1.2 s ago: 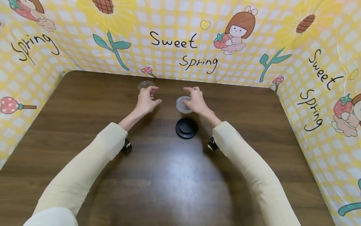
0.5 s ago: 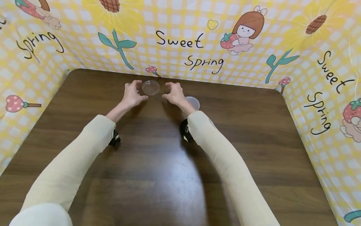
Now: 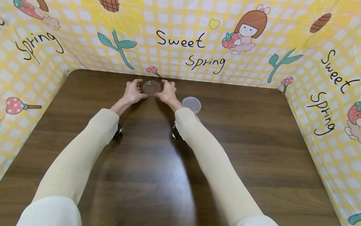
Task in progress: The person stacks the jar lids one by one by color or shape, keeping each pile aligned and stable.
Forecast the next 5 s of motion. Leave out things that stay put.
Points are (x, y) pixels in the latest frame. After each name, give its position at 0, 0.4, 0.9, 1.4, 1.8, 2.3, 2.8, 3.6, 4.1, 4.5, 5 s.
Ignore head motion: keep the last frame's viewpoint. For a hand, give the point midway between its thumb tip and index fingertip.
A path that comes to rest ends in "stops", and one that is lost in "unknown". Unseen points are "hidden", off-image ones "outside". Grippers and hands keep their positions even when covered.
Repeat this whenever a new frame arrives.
clear round jar lid: (152, 88) (152, 88) (152, 88) (152, 90) (152, 91) (157, 92) (166, 95) (189, 101) (192, 103) stops
left hand: (140, 89) (141, 88) (143, 89) (143, 91) (144, 92) (148, 93) (157, 95) (179, 100) (183, 102) stops
right hand: (154, 87) (153, 87) (151, 88) (151, 90) (151, 91) (155, 92) (165, 94) (187, 100) (191, 102) stops

